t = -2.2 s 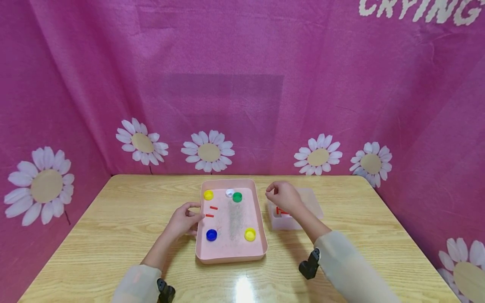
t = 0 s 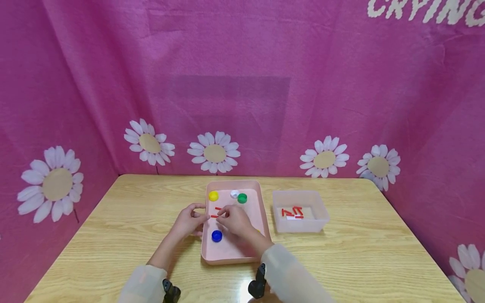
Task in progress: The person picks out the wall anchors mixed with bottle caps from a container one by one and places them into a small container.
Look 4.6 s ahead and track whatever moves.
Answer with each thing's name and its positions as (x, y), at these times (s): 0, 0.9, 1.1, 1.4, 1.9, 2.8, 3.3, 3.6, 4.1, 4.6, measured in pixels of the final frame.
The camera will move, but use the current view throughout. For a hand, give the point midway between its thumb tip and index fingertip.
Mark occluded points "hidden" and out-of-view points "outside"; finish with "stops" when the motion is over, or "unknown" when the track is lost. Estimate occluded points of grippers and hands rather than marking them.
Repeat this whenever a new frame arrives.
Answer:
red wall anchor: (214, 216) (214, 216) (215, 217) (220, 216) (225, 211) (239, 203) (252, 200) (263, 198) (281, 198) (290, 202)
right hand: (222, 215) (221, 217) (222, 217) (226, 216) (232, 211) (246, 202) (259, 201) (268, 199) (286, 199) (295, 202)

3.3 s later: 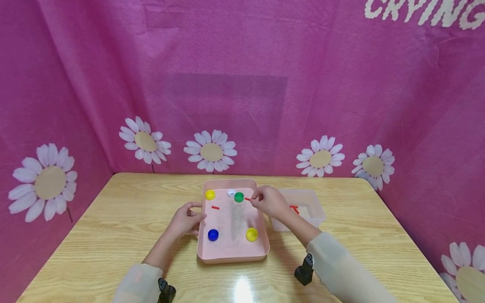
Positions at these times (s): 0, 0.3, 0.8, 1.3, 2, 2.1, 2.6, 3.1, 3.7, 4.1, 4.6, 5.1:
red wall anchor: (249, 199) (259, 197) (277, 198) (287, 201) (287, 203) (287, 202) (285, 203) hidden hidden hidden hidden hidden
right hand: (255, 200) (265, 198) (283, 198) (292, 201) (291, 202) (291, 203) (290, 203) (290, 203) (285, 194) (276, 192) (258, 193) (236, 199)

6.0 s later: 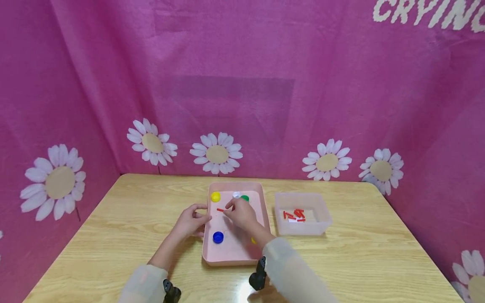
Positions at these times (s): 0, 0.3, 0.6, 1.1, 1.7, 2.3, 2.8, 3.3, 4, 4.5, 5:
red wall anchor: (221, 210) (220, 210) (221, 209) (221, 211) (225, 209) (229, 204) (239, 202) (254, 199) (273, 197) (287, 198) (293, 199)
right hand: (229, 208) (226, 208) (225, 209) (227, 211) (231, 210) (236, 205) (246, 203) (260, 199) (278, 197) (291, 198) (297, 201)

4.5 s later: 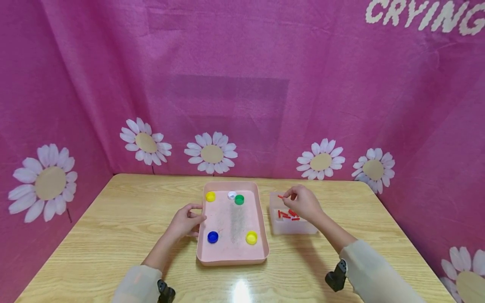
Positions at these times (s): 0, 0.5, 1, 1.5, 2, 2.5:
red wall anchor: (281, 197) (287, 199) (291, 200) (291, 201) (288, 201) (287, 203)
right hand: (286, 197) (292, 200) (295, 201) (295, 202) (292, 202) (291, 201)

